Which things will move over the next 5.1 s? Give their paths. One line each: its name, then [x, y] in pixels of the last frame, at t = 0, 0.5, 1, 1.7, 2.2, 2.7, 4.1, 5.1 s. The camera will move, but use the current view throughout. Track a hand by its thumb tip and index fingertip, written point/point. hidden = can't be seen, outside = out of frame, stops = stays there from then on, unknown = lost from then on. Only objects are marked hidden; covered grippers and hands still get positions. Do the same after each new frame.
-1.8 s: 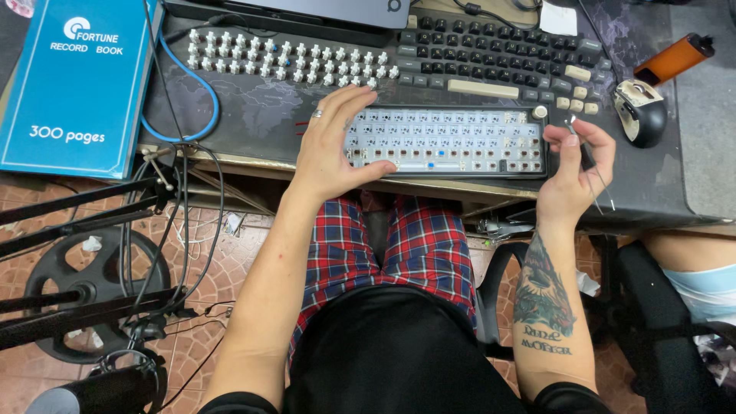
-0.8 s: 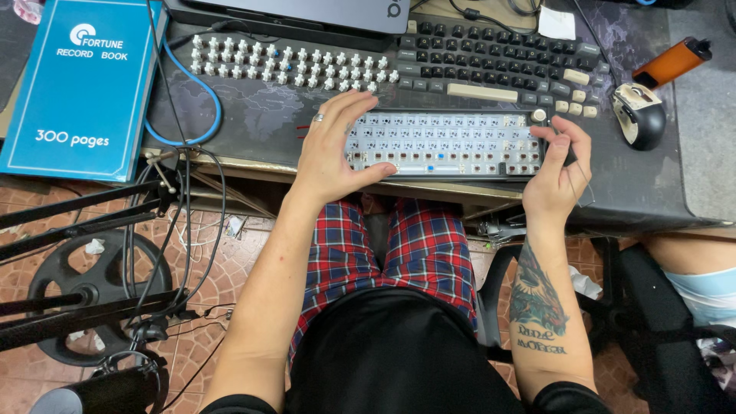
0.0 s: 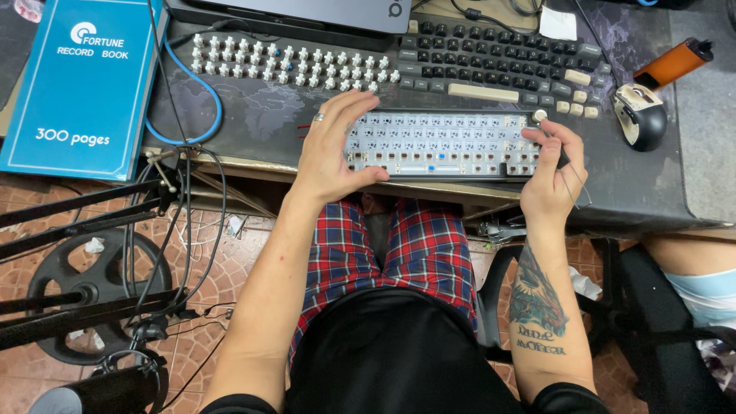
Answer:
left hand: [394, 178]/[374, 101] [389, 180]/[373, 102] [389, 183]/[375, 100] [390, 199]/[367, 124] [405, 199]/[390, 122] [421, 196]/[407, 116] [455, 208]/[450, 132] [492, 214]/[491, 131]
right hand: [553, 139]/[544, 125] [550, 140]/[541, 126] [551, 140]/[540, 127] [551, 142]/[543, 129] [545, 141]/[537, 129] [535, 143]/[528, 134] stops

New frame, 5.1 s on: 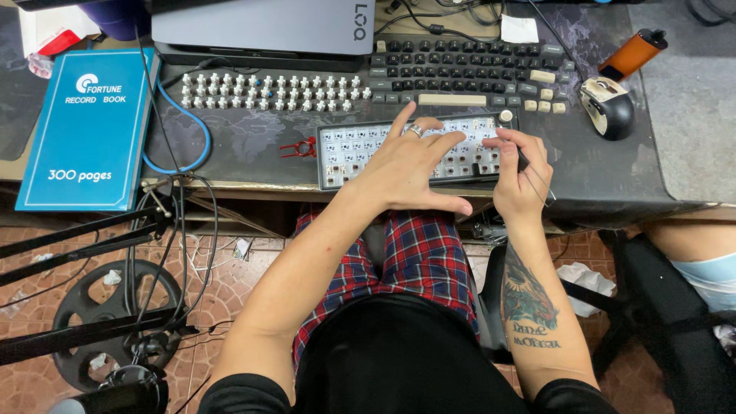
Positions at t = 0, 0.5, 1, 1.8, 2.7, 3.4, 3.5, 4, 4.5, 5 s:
black-handled wire switch puller: [524, 162] [533, 162] [540, 163] [549, 160] [544, 154] [569, 146] [579, 141] [578, 137] [569, 132] [561, 107]
left hand: [467, 215]/[460, 135] [470, 219]/[463, 140] [474, 216]/[469, 136] [488, 211]/[478, 132] [514, 207]/[483, 140] [518, 204]/[485, 143] [520, 204]/[489, 140] [517, 175]/[500, 104] stops
right hand: [507, 141]/[500, 133] [517, 140]/[507, 131] [529, 141]/[518, 129] [544, 139]/[534, 122] [536, 133]/[526, 118] [552, 127]/[547, 113] [563, 122]/[550, 113] [550, 126]/[549, 122] [545, 124]/[544, 123] [538, 124]/[534, 120]

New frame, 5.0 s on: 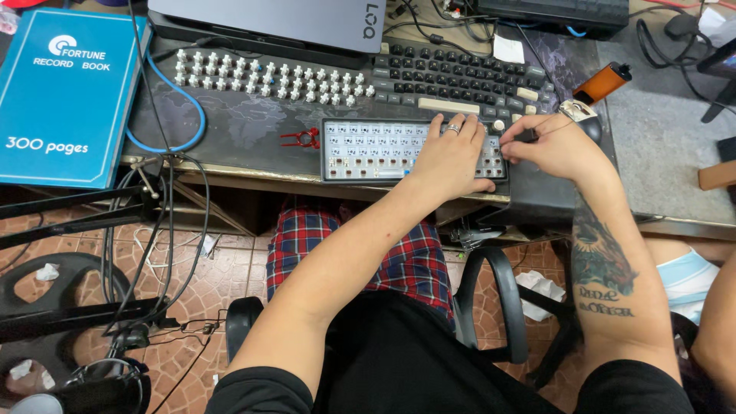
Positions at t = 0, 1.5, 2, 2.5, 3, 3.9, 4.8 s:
black-handled wire switch puller: [527, 136] [522, 139] [523, 138] [523, 138] [523, 139] [546, 130] [479, 138]
small white key switch: hidden hidden [493, 149] [493, 149] [493, 149] [496, 127] [399, 111]
left hand: [489, 192]/[477, 124] [481, 189]/[481, 114] [482, 190]/[487, 141] [483, 190]/[487, 142] [482, 190]/[485, 145] [479, 147]/[476, 114] [402, 117]/[397, 107]
right hand: [507, 149]/[503, 145] [502, 153]/[502, 144] [503, 152]/[507, 146] [504, 153]/[505, 145] [501, 153]/[503, 146] [503, 138]/[508, 129] [463, 125]/[453, 126]

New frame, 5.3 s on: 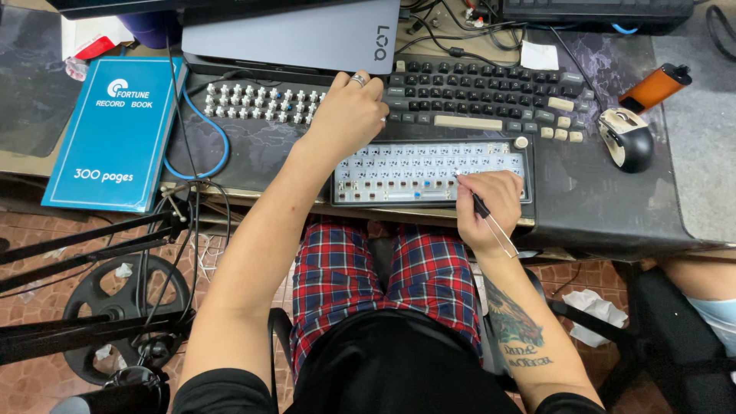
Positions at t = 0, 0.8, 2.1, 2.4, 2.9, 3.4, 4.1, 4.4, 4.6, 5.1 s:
bare keyboard with white plate and black case: [432, 171] [432, 171] [432, 171] [432, 171] [432, 171] [432, 171] [443, 171] [462, 169] [498, 169] [519, 179]
black-handled wire switch puller: [481, 207] [479, 204] [491, 196] [492, 199] [490, 199] [499, 200] [580, 183] [620, 180] [659, 180] [632, 188]
left hand: [379, 124]/[375, 117] [353, 130]/[342, 115] [369, 118]/[368, 113] [371, 120]/[367, 114] [371, 124]/[370, 112] [379, 126]/[378, 105] [373, 213]/[351, 134] [391, 215]/[369, 139] [424, 216]/[404, 138] [447, 220]/[427, 134]
right hand: [463, 183]/[462, 180] [460, 183]/[461, 180] [476, 175]/[476, 172] [476, 175]/[476, 172] [473, 176]/[473, 172] [482, 178]/[483, 175] [568, 167]/[561, 153] [612, 162]/[605, 151] [652, 162]/[645, 149] [617, 165]/[611, 158]

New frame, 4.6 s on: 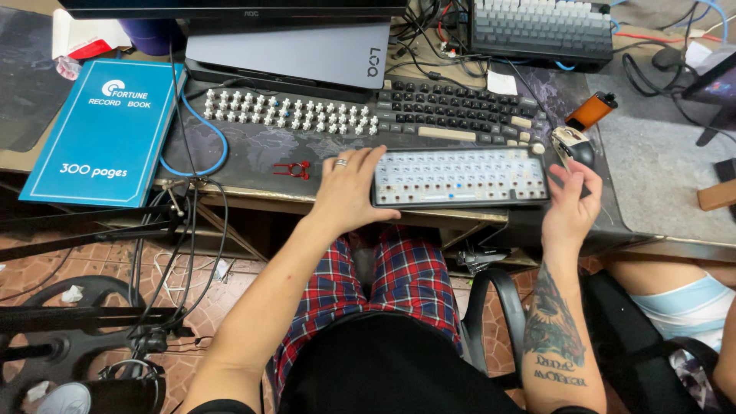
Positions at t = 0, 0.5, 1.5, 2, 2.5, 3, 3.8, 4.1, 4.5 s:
bare keyboard with white plate and black case: [460, 177] [479, 182] stops
black-handled wire switch puller: [584, 189] [566, 193] [449, 195] [441, 178] [446, 180] [447, 183] [444, 177] stops
left hand: [396, 218]/[378, 147] [418, 222]/[399, 144] stops
right hand: [579, 173]/[572, 164] [554, 174]/[549, 169] [432, 201]/[434, 191] [426, 192]/[426, 180] [426, 193]/[424, 186] stops

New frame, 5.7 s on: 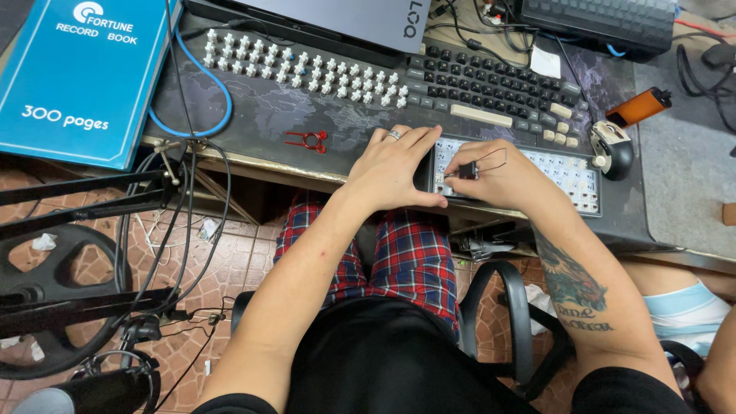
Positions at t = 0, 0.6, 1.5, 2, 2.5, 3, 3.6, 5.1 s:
black-handled wire switch puller: [468, 170] [470, 172] [469, 169] [469, 171] [470, 172] [469, 172] [469, 171] [412, 156]
small white key switch: [445, 178] [445, 178] [445, 178] [445, 178] [445, 178] [445, 178] [445, 178] [375, 153]
left hand: [442, 210]/[434, 127] [440, 209]/[433, 126] [442, 210]/[433, 126] [441, 209]/[434, 126] [441, 209]/[434, 126] [441, 209]/[435, 126] [441, 210]/[434, 127] [374, 162]/[371, 145]
right hand: [451, 185]/[453, 176] [449, 186]/[451, 177] [449, 183]/[452, 174] [448, 184]/[451, 175] [449, 185]/[452, 176] [449, 184]/[451, 175] [449, 184]/[453, 174] [401, 148]/[393, 143]

